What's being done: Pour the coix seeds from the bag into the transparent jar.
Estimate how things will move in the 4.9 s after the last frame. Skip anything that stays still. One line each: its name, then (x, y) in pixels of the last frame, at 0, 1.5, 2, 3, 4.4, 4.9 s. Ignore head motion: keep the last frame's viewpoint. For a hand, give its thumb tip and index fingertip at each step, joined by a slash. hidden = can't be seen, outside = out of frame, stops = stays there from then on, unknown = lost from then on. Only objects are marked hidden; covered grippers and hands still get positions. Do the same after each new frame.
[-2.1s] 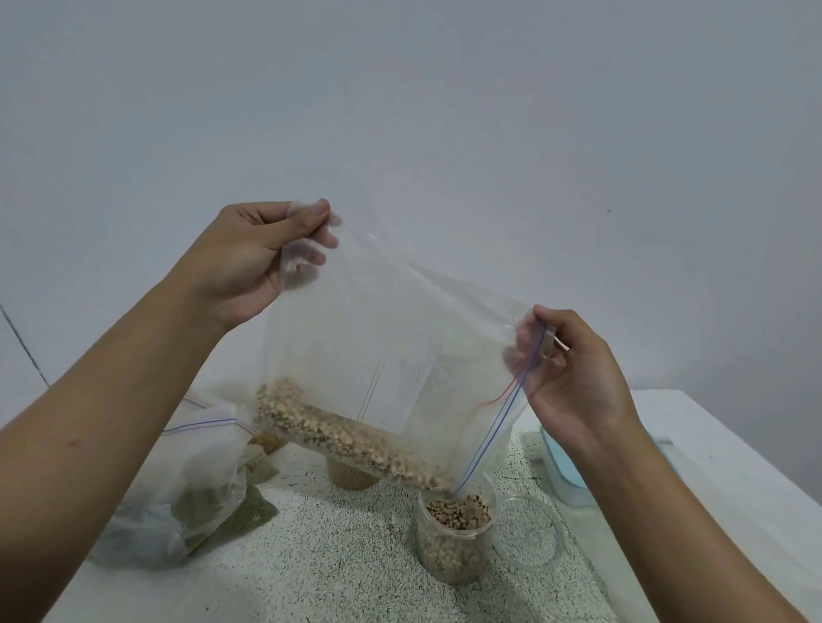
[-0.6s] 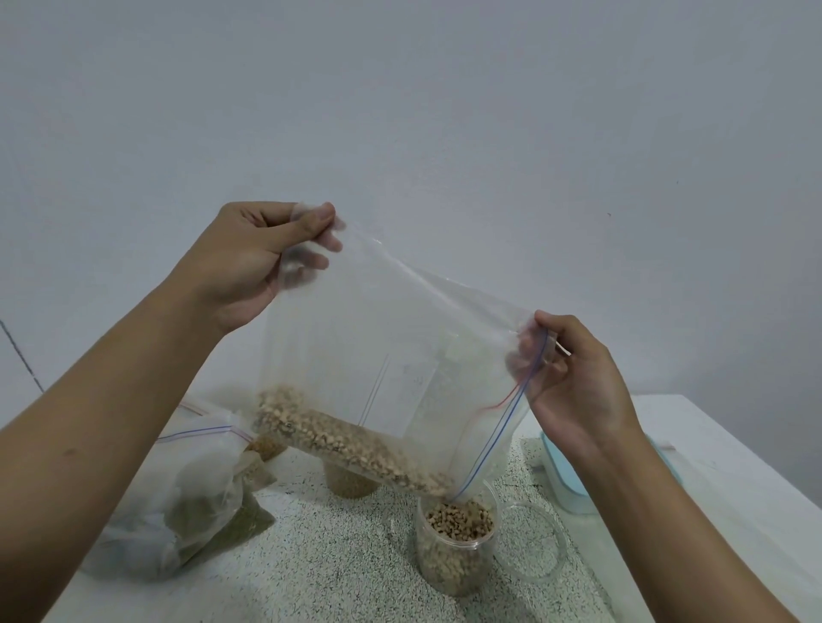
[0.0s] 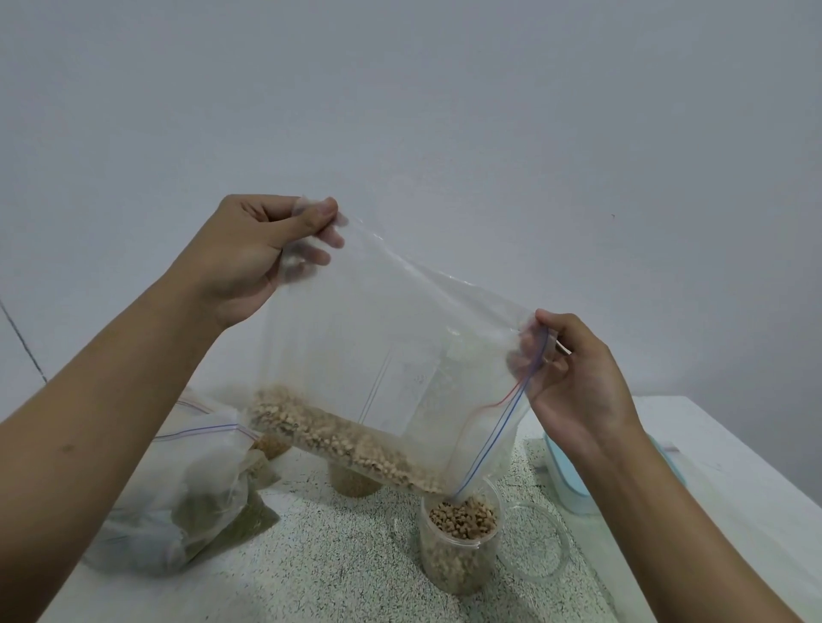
left hand: (338, 203)/(346, 225) (332, 214)/(340, 229) (335, 210)/(343, 228) (339, 196)/(344, 218) (355, 189)/(354, 208) (357, 183)/(357, 203)
right hand: (528, 315)/(541, 320) (516, 335)/(524, 347) (524, 336)/(535, 349) (530, 329)/(530, 344) (530, 328)/(537, 346) (532, 323)/(544, 340)

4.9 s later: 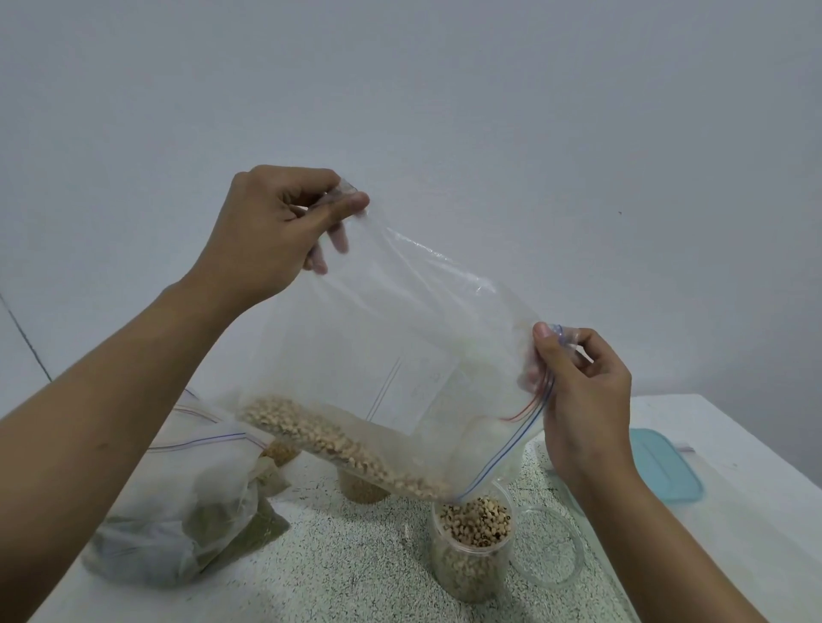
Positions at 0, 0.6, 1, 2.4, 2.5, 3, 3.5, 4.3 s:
clear zip bag: (392, 364) (402, 369) (404, 382) (400, 373) (399, 375) (404, 379) (408, 379) (436, 369)
left hand: (358, 190)/(359, 210) (369, 207)/(359, 232) (364, 231)/(348, 248) (412, 187)/(388, 211) (417, 196)/(392, 217) (417, 210)/(395, 232) (427, 203)/(402, 225) (490, 199)/(461, 218)
right hand: (540, 326)/(553, 344) (553, 329)/(558, 342) (547, 337)/(557, 352) (551, 334)/(567, 350) (552, 338)/(571, 359) (551, 344)/(572, 364) (557, 343)/(565, 357) (587, 343)/(604, 365)

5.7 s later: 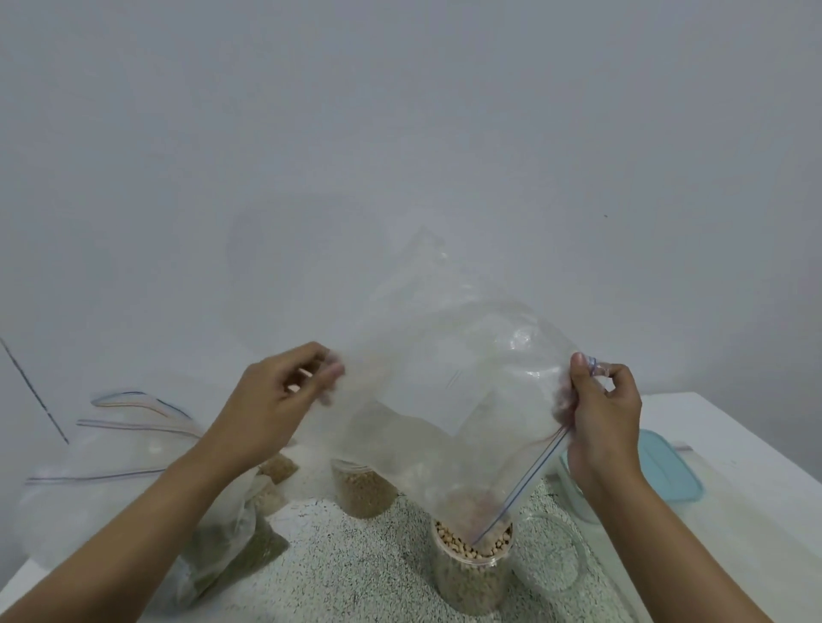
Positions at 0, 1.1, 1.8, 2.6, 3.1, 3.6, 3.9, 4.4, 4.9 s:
clear zip bag: (450, 385) (466, 376) (482, 365) (455, 483) (467, 488) (550, 505) (624, 487) (770, 495) (785, 536)
left hand: (341, 370)/(342, 379) (419, 311)/(392, 326) (448, 303)/(423, 325) (338, 508)/(300, 544) (422, 367)/(379, 394) (534, 340)/(497, 358) (582, 332)/(555, 357) (664, 365)/(596, 377) (641, 402)/(618, 419)
right hand: (581, 352)/(596, 371) (588, 362)/(571, 379) (582, 358)/(563, 374) (488, 336)/(489, 343) (436, 353)/(433, 352) (533, 401)/(530, 367) (659, 459)/(672, 465) (789, 394)/(770, 388) (771, 419)/(742, 413)

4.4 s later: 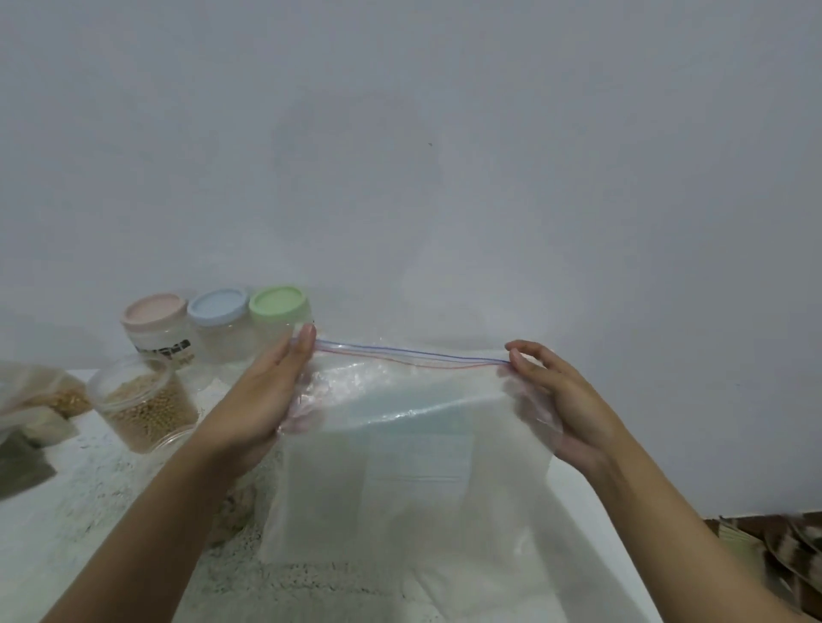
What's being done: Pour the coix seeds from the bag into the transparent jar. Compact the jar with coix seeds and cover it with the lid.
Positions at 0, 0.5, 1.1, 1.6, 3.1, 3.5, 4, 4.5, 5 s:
clear zip bag: (417, 462) (467, 502) (459, 516) (463, 526) (451, 521) (447, 525) (449, 509) stops
clear jar of coix seeds: (212, 501) (212, 501) (212, 501) (212, 501) (212, 501) (212, 501) (212, 501) (212, 501) (195, 485)
clear round lid: (297, 500) (297, 500) (297, 500) (297, 500) (297, 500) (297, 500) (297, 500) (297, 500) (281, 499)
left hand: (317, 316)/(326, 327) (368, 357)/(366, 372) (383, 374)/(384, 364) (399, 369)/(395, 373) (444, 494)/(440, 495) (436, 566)/(429, 495) (384, 509)/(381, 517) (214, 462)/(211, 457) (190, 513)/(182, 425)
right hand: (510, 357)/(503, 350) (527, 383)/(514, 374) (502, 397)/(504, 387) (504, 405)/(510, 402) (469, 481)/(479, 483) (469, 539)/(462, 483) (496, 495)/(498, 485) (324, 504)/(319, 495) (244, 534)/(259, 463)

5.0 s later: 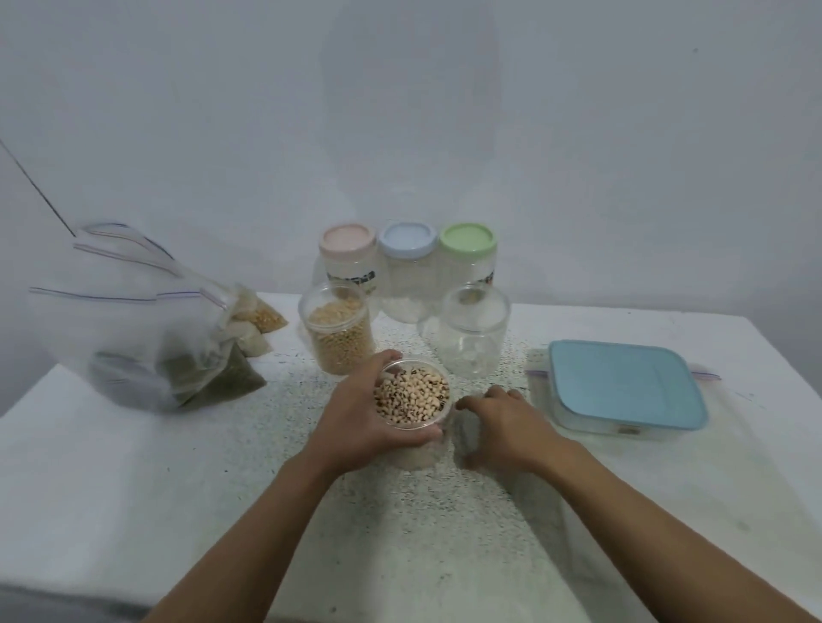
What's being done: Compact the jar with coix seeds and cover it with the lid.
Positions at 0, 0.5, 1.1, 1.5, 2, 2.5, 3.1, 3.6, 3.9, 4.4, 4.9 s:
clear jar of coix seeds: (414, 411) (354, 402) (361, 404) (355, 407) (357, 405) (358, 405) (354, 404) (346, 398) (356, 402) (359, 398) (391, 358)
clear round lid: (478, 434) (393, 328) (347, 381) (344, 384) (349, 380) (348, 382) (343, 379) (348, 376) (352, 380) (361, 380) (393, 338)
left hand: (440, 438)/(404, 353) (367, 425)/(351, 347) (367, 418)/(348, 359) (367, 430)/(346, 356) (369, 426)/(350, 360) (369, 428)/(349, 362) (368, 428)/(349, 354) (379, 405)/(342, 347) (380, 433)/(356, 355) (346, 432)/(348, 382) (376, 367)/(385, 357)
right hand: (457, 462)/(455, 398) (346, 341)/(396, 296) (320, 415)/(342, 344) (325, 423)/(306, 349) (307, 371)/(370, 341) (302, 362)/(380, 345) (303, 404)/(316, 353) (303, 381)/(333, 343) (307, 396)/(341, 350) (346, 429)/(388, 355) (409, 382)/(423, 378)

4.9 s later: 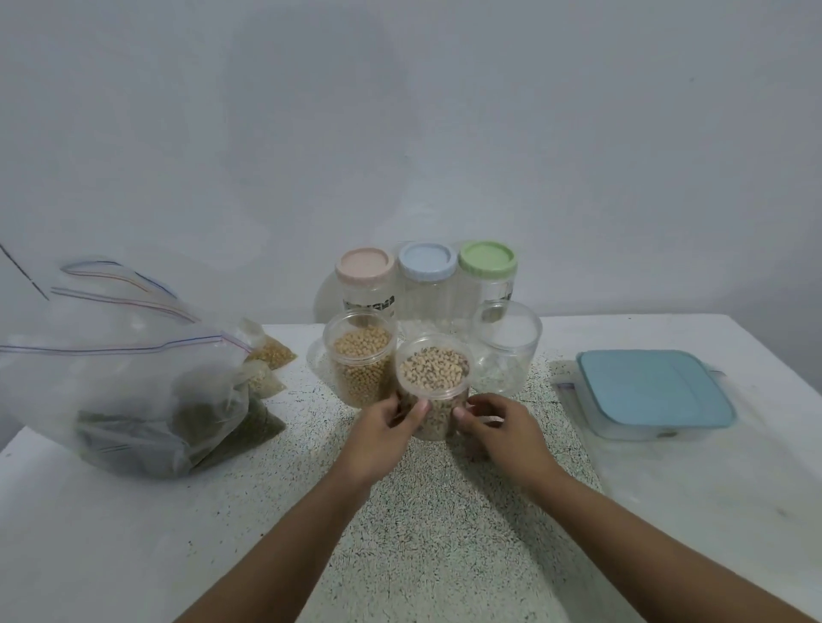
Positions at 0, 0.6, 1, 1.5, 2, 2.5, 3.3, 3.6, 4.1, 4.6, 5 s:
clear jar of coix seeds: (433, 385) (433, 360) stops
clear round lid: (433, 365) (433, 339) stops
empty clear jar: (503, 347) (503, 347) (512, 365) (453, 446) (398, 470) (405, 469) (407, 473) (405, 475) (406, 473) (420, 475) (449, 457)
clear round lid: (507, 324) (507, 324) (513, 343) (453, 419) (396, 445) (397, 445) (401, 447) (400, 448) (402, 445) (418, 449) (520, 378)
left hand: (426, 397)/(427, 385) (420, 375)/(426, 382) (417, 372)/(428, 373) (430, 471)/(430, 404) (412, 518)/(408, 429) (424, 528)/(412, 440) (411, 503)/(424, 447) (429, 503)/(408, 428) (410, 503)/(419, 432) (432, 506)/(427, 425) (452, 495)/(424, 404)
right hand: (454, 410)/(463, 403) (488, 348)/(489, 342) (486, 359)/(502, 336) (417, 448)/(433, 376) (352, 479)/(374, 409) (368, 481)/(359, 421) (351, 465)/(359, 401) (364, 497)/(336, 460) (354, 495)/(340, 411) (394, 504)/(363, 445) (492, 381)/(499, 353)

